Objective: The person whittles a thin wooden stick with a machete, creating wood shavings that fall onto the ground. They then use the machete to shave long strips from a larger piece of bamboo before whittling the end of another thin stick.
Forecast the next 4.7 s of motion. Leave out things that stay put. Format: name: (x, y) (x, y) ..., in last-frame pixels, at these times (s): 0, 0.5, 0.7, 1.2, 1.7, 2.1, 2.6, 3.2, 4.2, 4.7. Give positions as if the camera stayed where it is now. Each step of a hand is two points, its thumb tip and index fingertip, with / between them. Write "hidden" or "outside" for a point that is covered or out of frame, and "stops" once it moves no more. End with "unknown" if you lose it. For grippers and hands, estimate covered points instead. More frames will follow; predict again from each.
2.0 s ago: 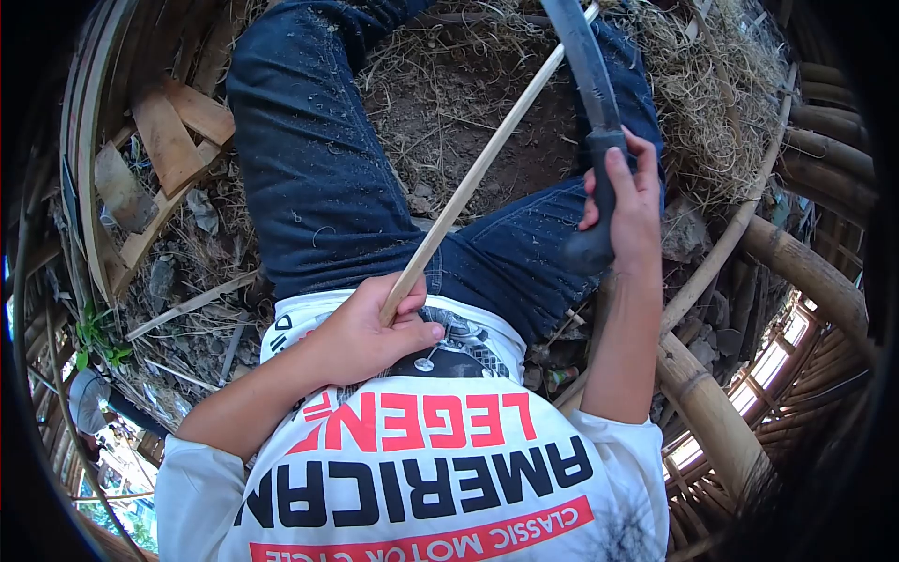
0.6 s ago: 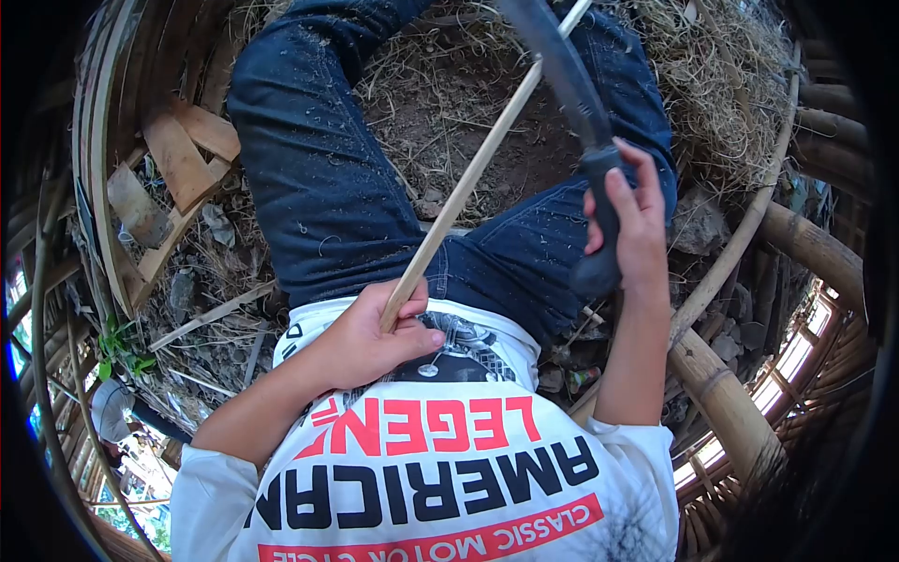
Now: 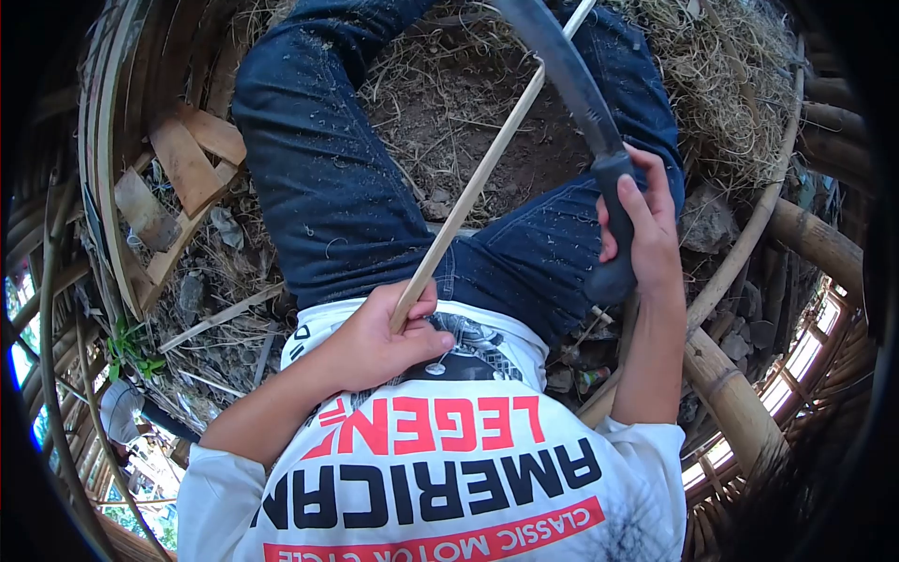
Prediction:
machete with black handle: (587, 107) (573, 110) (555, 115) (555, 86) (536, 85) (568, 73) (494, 122) (531, 101) (506, 109) (467, 143)
long thin bamboo stick: (508, 129) (509, 129) (507, 124) (524, 85) (548, 61) (538, 68) (521, 79) (515, 104) (505, 104) (503, 120)
right hand: (620, 171)/(616, 145) (620, 186)/(615, 158) (602, 196)/(598, 168) (600, 176)/(602, 149) (607, 191)/(603, 159) (613, 184)/(613, 157) (571, 236)/(569, 201) (608, 210)/(599, 184) (577, 237)/(576, 203) (574, 245)/(566, 211)

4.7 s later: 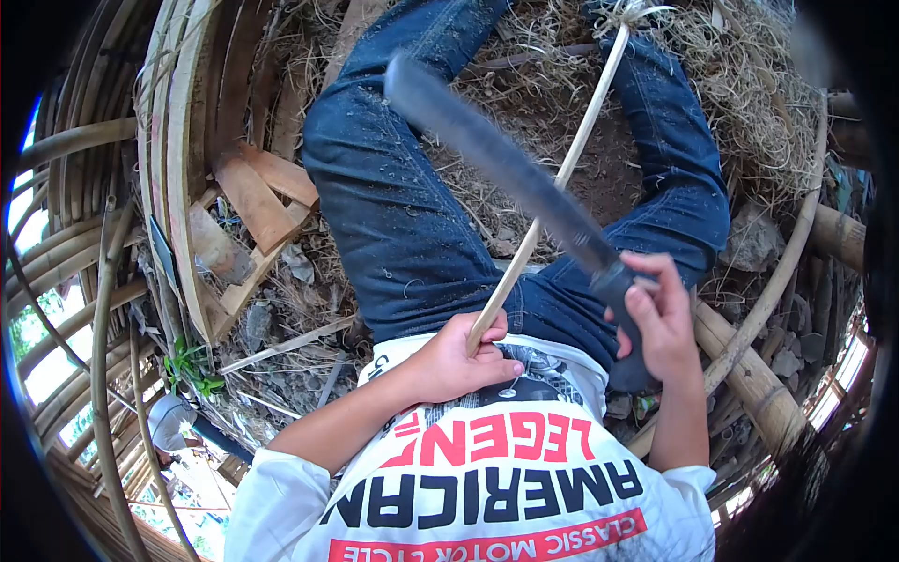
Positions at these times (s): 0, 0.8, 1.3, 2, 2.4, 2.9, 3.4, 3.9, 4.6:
machete with black handle: (534, 194) (534, 166) (497, 230) (521, 181) (532, 133) (585, 85) (621, 39) (454, 150) (562, 50)
long thin bamboo stick: (565, 171) (574, 156) (592, 130) (619, 75) (624, 75) (610, 79) (607, 64) (597, 47) (616, 32)
left hand: (524, 366)/(487, 341) (523, 357)/(493, 341) (524, 357)/(497, 341) (513, 351)/(490, 335) (517, 351)/(494, 335) (506, 352)/(489, 334) (498, 344)/(479, 325) (491, 328)/(456, 307) (477, 288)/(466, 308)
right hand: (630, 282)/(623, 251) (620, 291)/(646, 250) (606, 296)/(615, 269) (631, 241)/(642, 232) (618, 242)/(635, 232) (673, 177)/(682, 170) (695, 115)/(700, 106) (547, 245)/(558, 226) (612, 154)/(623, 148)

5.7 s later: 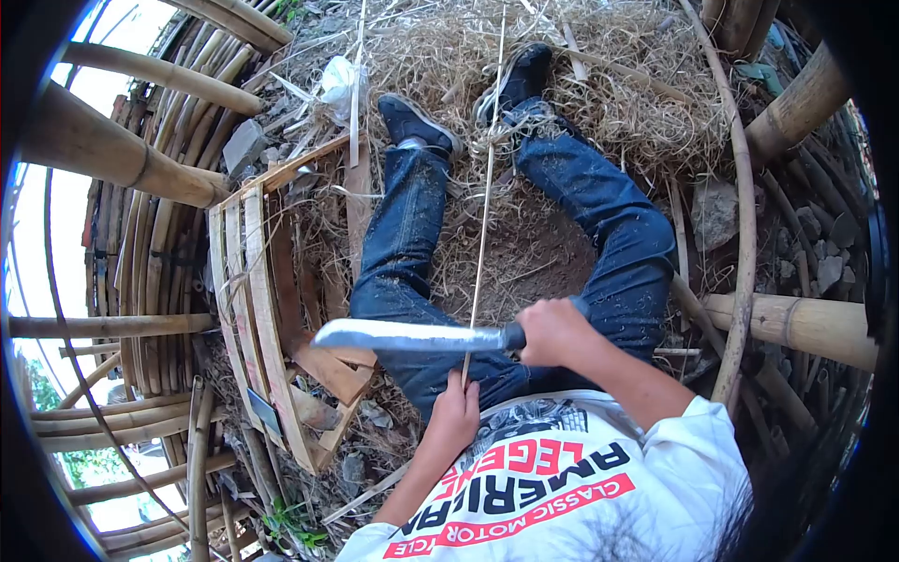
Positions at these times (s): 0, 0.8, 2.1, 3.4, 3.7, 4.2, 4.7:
machete with black handle: (442, 339) (435, 332) (481, 278) (421, 376) (401, 384) (383, 392) (321, 264)
long thin bamboo stick: (487, 197) (486, 200) (480, 220) (434, 302) (370, 371) (338, 354) (159, 183)
left hand: (476, 380)/(467, 381) (496, 394)/(472, 389) (476, 385)/(461, 372) (459, 453)/(447, 422) (387, 522)/(377, 488) (369, 524)/(357, 481) (298, 418)/(286, 373)
right hand: (528, 346)/(530, 332) (521, 348)/(522, 335) (538, 337)/(547, 321) (502, 441)/(519, 419) (505, 452)/(517, 423) (487, 453)/(496, 418) (519, 439)/(548, 383)

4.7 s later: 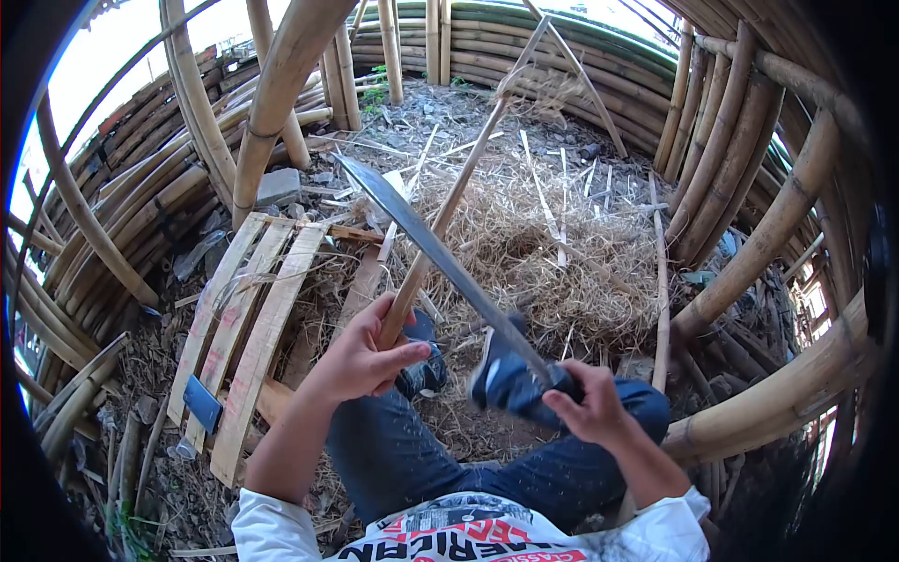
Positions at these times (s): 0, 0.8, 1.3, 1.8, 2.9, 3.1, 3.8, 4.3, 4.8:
machete with black handle: (457, 278) (447, 265) (453, 284) (446, 279) (519, 243) (525, 257) stops
long thin bamboo stick: (461, 185) (495, 232) (487, 253) (490, 252) (512, 278) (517, 287) (517, 289) (516, 293) (514, 297)
left hand: (429, 340)/(410, 322) (454, 297)/(450, 306) (447, 332)/(425, 331) (452, 313)/(445, 321) (501, 301)/(476, 275) (540, 270)/(548, 242) (518, 278)/(532, 222) (511, 295)/(527, 233) (464, 314)/(463, 282)
right hand: (539, 394)/(548, 378) (498, 288)/(509, 290) (486, 295)/(503, 298) (494, 296)/(505, 296) (510, 278)/(512, 279) (515, 289)/(515, 291) stops

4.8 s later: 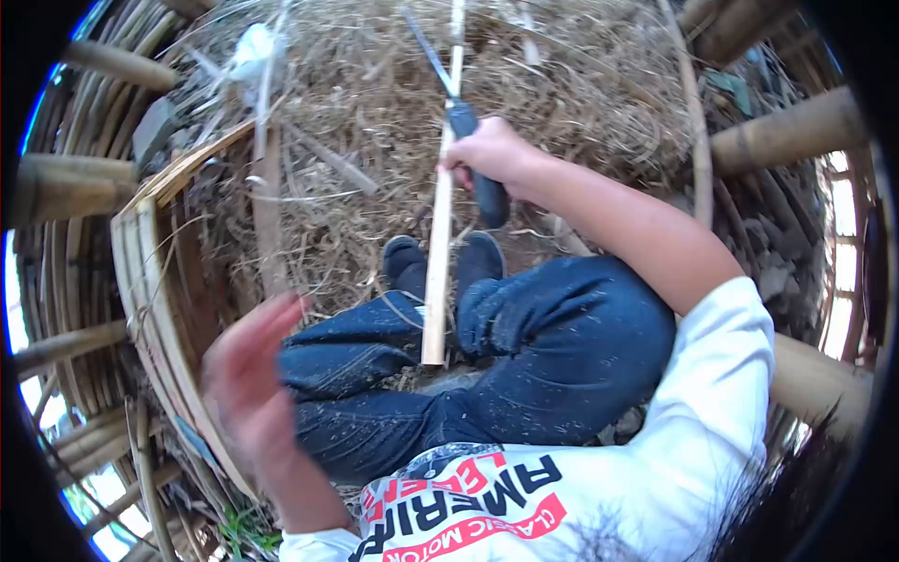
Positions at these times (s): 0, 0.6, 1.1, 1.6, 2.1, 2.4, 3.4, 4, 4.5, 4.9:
machete with black handle: (451, 93) (394, 132) (326, 218) (376, 167) (361, 221) (387, 156) (429, 97) (395, 121) (342, 222) (409, 112)
long thin bamboo stick: (445, 169) (389, 116) (344, 147) (375, 163) (391, 157) (393, 153) (391, 180) (371, 178) (377, 177) (382, 180)
left hand: (291, 383)/(264, 301) (395, 274)/(387, 271) (368, 328)/(353, 329) (383, 369)/(357, 358) (396, 357)/(370, 350) (366, 372)/(350, 363) (385, 424)/(361, 412) (370, 422)/(357, 398) (396, 415)/(364, 391) (398, 433)/(367, 400)
right hand: (444, 161)/(449, 162) (430, 195)/(437, 184) (446, 225)/(434, 209) (498, 170)/(489, 162) (486, 205)/(476, 194) (509, 167)/(500, 162) (516, 142)/(518, 138) (506, 153)/(500, 146) (477, 204)/(466, 196) (521, 149)/(519, 147)

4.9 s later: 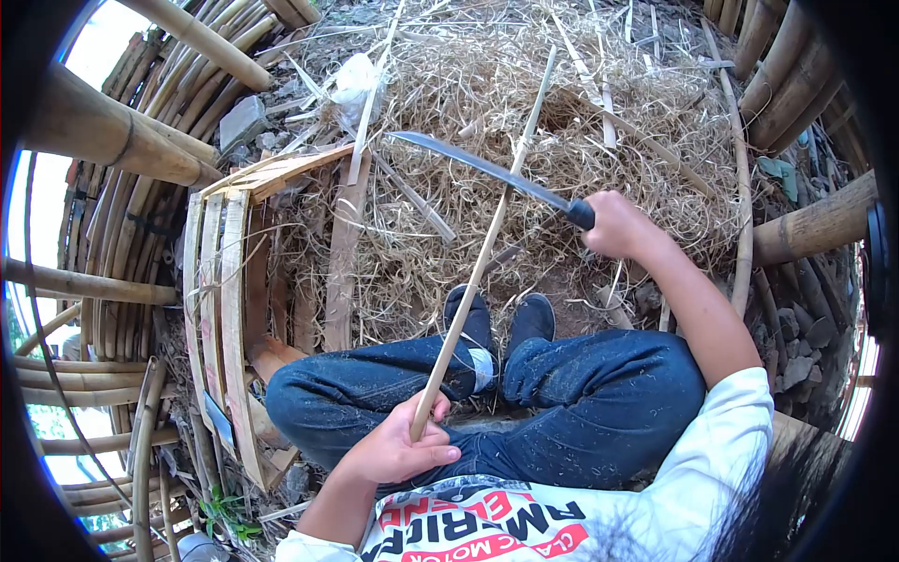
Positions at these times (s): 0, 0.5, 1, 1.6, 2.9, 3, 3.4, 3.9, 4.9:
machete with black handle: (508, 178) (468, 234) (495, 209) (470, 220) (522, 166) (507, 184) (528, 162) (513, 173) (429, 329)
long thin bamboo stick: (492, 236) (475, 227) (478, 235) (483, 236) (494, 241) (492, 239) (498, 243) (488, 246) (503, 221)
left hand: (461, 448)/(438, 416) (430, 423)/(413, 401) (444, 431)/(423, 401) (449, 440)/(429, 406) (462, 457)/(442, 418) (460, 448)/(441, 412) (458, 461)/(440, 423) (451, 469)/(429, 433) (461, 399)/(439, 389)
right hand: (596, 228)/(594, 226) (572, 250)/(574, 246) (594, 231)/(597, 225) (573, 237)/(571, 230) (598, 220)/(603, 214) (591, 229)/(596, 224) (600, 215)/(603, 210) (594, 220)/(595, 212) (522, 308)/(531, 292)

